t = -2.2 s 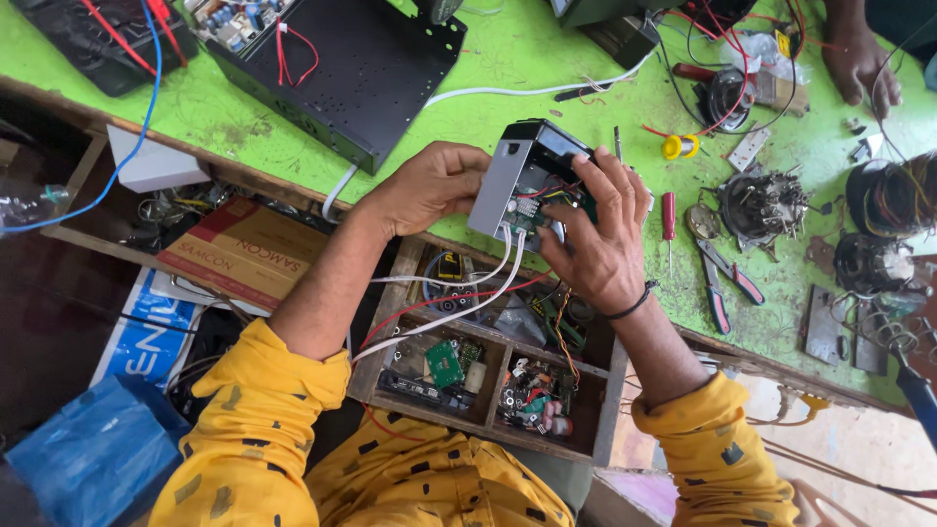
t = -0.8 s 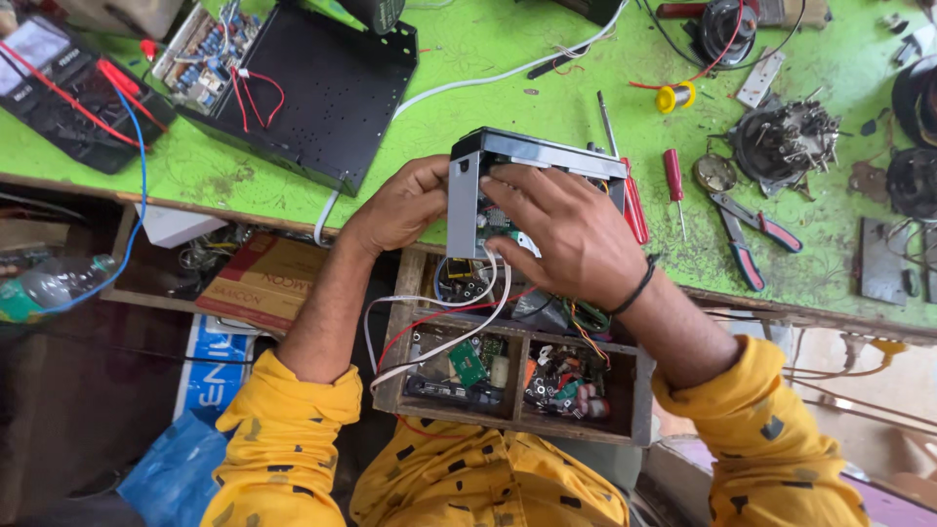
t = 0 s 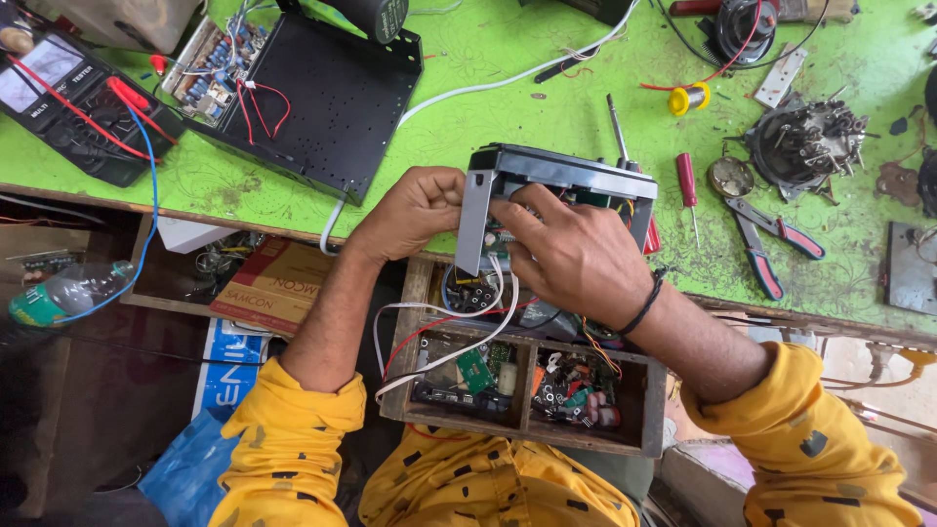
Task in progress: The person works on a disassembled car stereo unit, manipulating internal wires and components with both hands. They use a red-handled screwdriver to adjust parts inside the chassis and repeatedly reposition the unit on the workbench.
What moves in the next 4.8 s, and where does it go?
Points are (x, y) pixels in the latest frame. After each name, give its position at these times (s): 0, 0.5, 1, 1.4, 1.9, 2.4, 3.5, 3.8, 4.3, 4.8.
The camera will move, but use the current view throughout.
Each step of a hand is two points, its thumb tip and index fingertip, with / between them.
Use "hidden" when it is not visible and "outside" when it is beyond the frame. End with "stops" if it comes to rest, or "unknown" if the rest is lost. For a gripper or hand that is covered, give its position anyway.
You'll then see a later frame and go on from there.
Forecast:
left hand: (474, 214)/(476, 208) (483, 214)/(500, 206) (472, 205)/(493, 200) (475, 200)/(491, 197) (480, 195)/(499, 191) (476, 201)/(494, 208) (477, 202)/(497, 206) (483, 200)/(505, 200) (486, 203)/(510, 199) (492, 204)/(515, 202)
right hand: (514, 250)/(497, 209) (524, 253)/(506, 211) (519, 247)/(503, 206) (514, 243)/(498, 195) (518, 240)/(506, 191) (511, 242)/(500, 196) (503, 250)/(500, 198) (494, 252)/(501, 200) (499, 250)/(502, 211) (499, 252)/(505, 210)

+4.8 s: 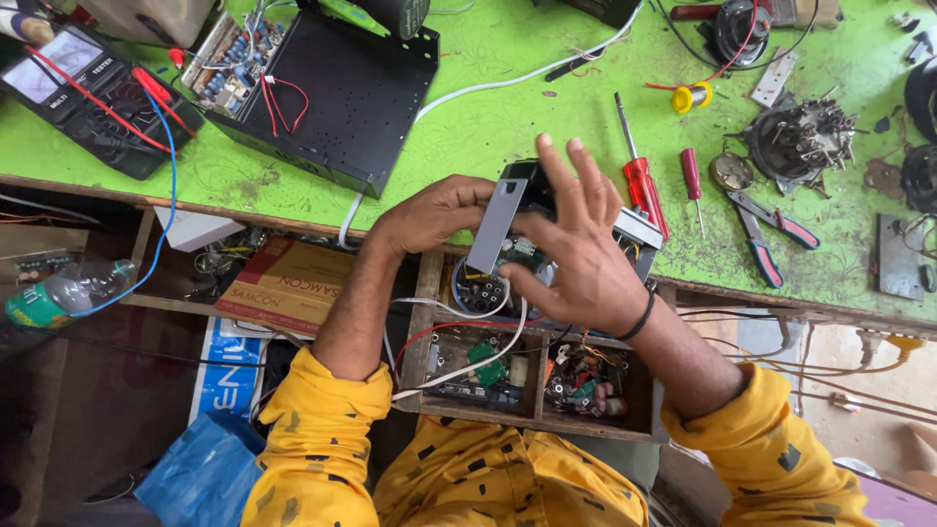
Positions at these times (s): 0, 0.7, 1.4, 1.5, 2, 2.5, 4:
open grey car stereo chassis: (562, 240) (563, 234) (563, 230) (561, 230) (562, 227) (564, 230) (575, 269)
left hand: (498, 217)/(519, 216) (502, 214)/(525, 211) (501, 212)/(525, 207) (500, 213)/(524, 209) (502, 210)/(527, 208) (501, 214)/(524, 214) (502, 304)/(517, 295)
right hand: (508, 264)/(513, 224) (502, 293)/(519, 219) (504, 290)/(517, 216) (505, 291)/(517, 220) (504, 283)/(518, 216) (503, 287)/(518, 215) (533, 342)/(514, 291)

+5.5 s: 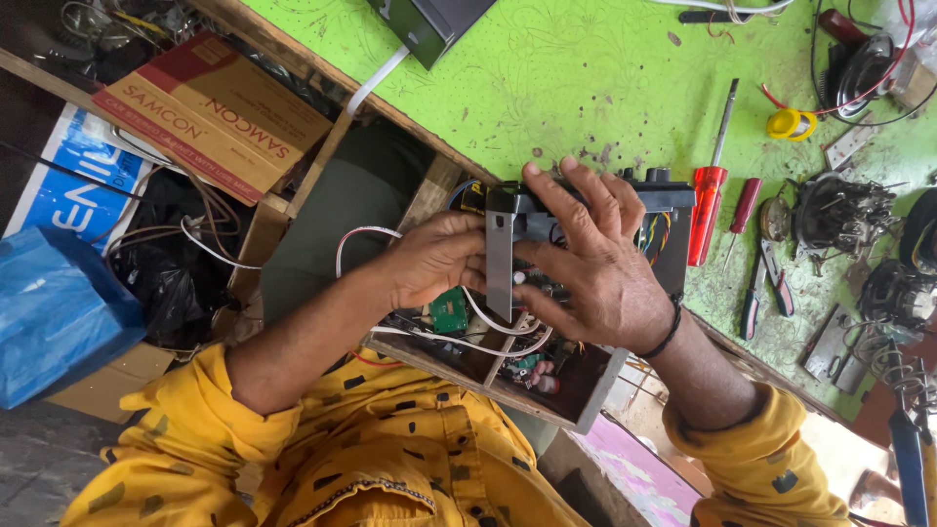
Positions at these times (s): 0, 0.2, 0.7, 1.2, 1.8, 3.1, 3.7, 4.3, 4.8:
open grey car stereo chassis: (586, 249) (584, 250) (587, 250) (587, 249) (590, 244) (625, 168) (599, 170) (617, 169) (620, 155)
left hand: (492, 233)/(508, 240) (492, 232)/(509, 243) (495, 234)/(512, 246) (498, 231)/(512, 244) (500, 233)/(514, 236) (576, 113)/(588, 114) (549, 117)/(561, 124) (565, 78)/(594, 87) (565, 67)/(600, 71)
right hand: (521, 297)/(524, 254) (519, 295)/(525, 250) (523, 297)/(525, 258) (522, 293)/(524, 249) (530, 286)/(529, 243) (624, 132)/(623, 108) (585, 125)/(583, 108) (607, 108)/(600, 88) (606, 101)/(607, 85)

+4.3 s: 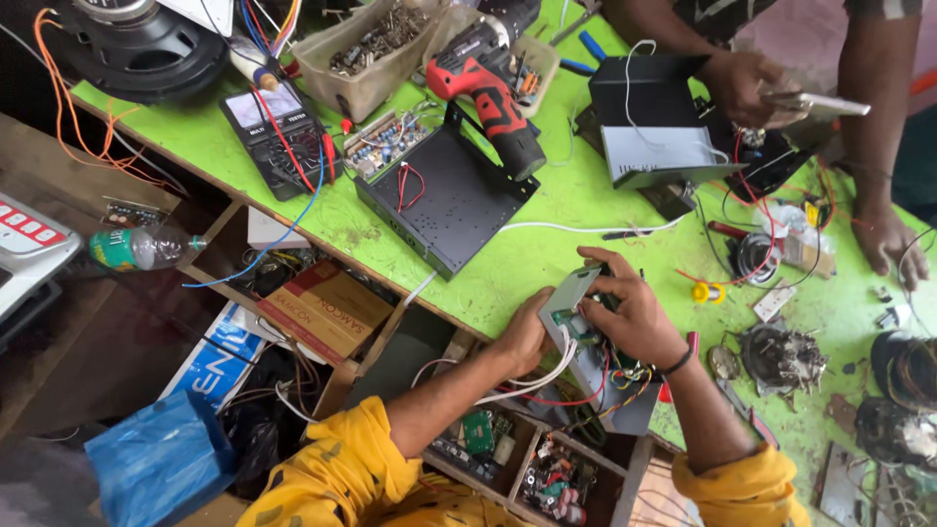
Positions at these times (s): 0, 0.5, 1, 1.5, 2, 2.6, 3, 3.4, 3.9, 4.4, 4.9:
open grey car stereo chassis: (603, 348) (602, 336) (588, 348) (578, 344) (584, 345) (586, 345) (591, 348) (594, 349) (601, 345) stops
left hand: (556, 285)/(578, 290) (554, 279)/(579, 280) (554, 287)/(573, 291) (534, 287)/(556, 288) (548, 291)/(563, 300) (544, 287)/(565, 298) (555, 290)/(569, 303) (551, 290)/(569, 303) (561, 289)/(573, 307) (562, 297)/(574, 314) (566, 296)/(581, 313)
right hand: (583, 307)/(576, 294) (580, 303)/(580, 292) (573, 314)/(566, 293) (564, 315)/(561, 302) (571, 313)/(567, 300) (572, 311)/(569, 298) (575, 316)/(573, 301) (578, 318)/(571, 298) (582, 314)/(575, 294) (585, 321)/(577, 302) (587, 321)/(579, 301)

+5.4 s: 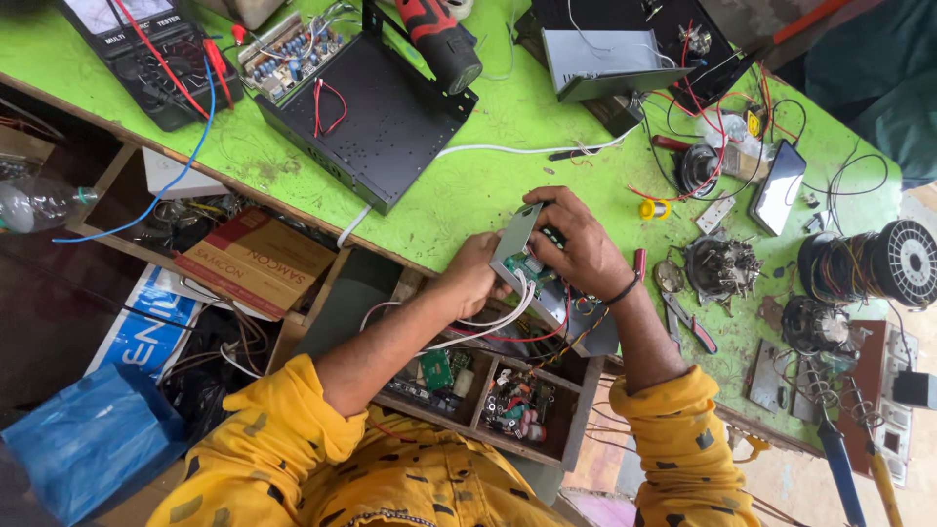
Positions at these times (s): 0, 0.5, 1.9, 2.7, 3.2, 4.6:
small metal screw: hidden hidden (615, 120) (552, 116) (511, 113) (507, 102)
left hand: (505, 230)/(520, 249) (474, 200)/(478, 199) (604, 132)/(609, 146) (549, 128)/(549, 138) (515, 125)/(515, 128) (513, 110)/(512, 115)
right hand: (533, 244)/(537, 231) (532, 237)/(534, 226) (655, 288)/(655, 281) (643, 286)/(646, 280) stops

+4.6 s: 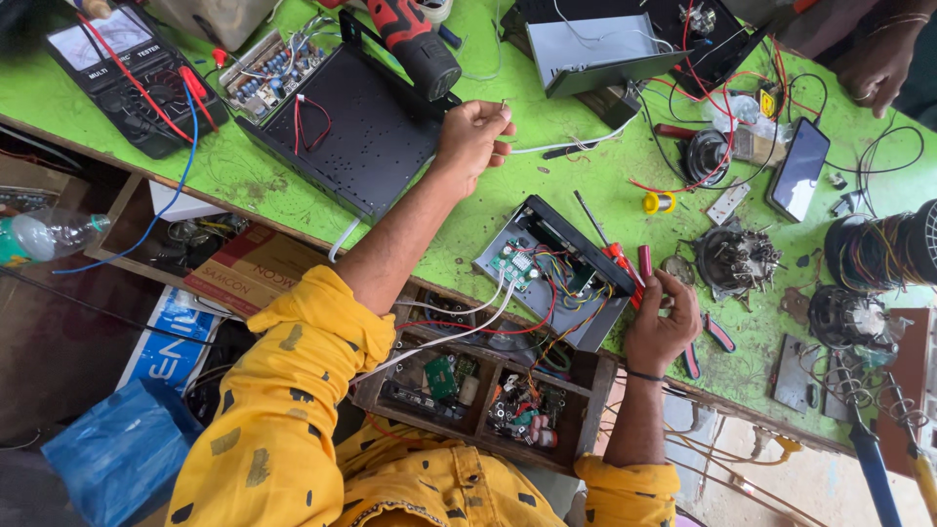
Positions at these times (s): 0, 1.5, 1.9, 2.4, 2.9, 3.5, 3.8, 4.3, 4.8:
left hand: (510, 110)/(510, 115) (477, 153)/(470, 154) (478, 154)/(470, 158) (480, 154)/(471, 158) (480, 156)/(472, 159) (516, 110)/(516, 120) (510, 134)/(510, 142) (490, 178)/(487, 183) (485, 182)/(482, 188)
right hand: (654, 276)/(656, 274) (659, 271)/(660, 269) (658, 270)/(659, 268) (670, 276)/(671, 270) (670, 276)/(674, 269) (668, 275)/(667, 274) (678, 281)/(670, 279) stops

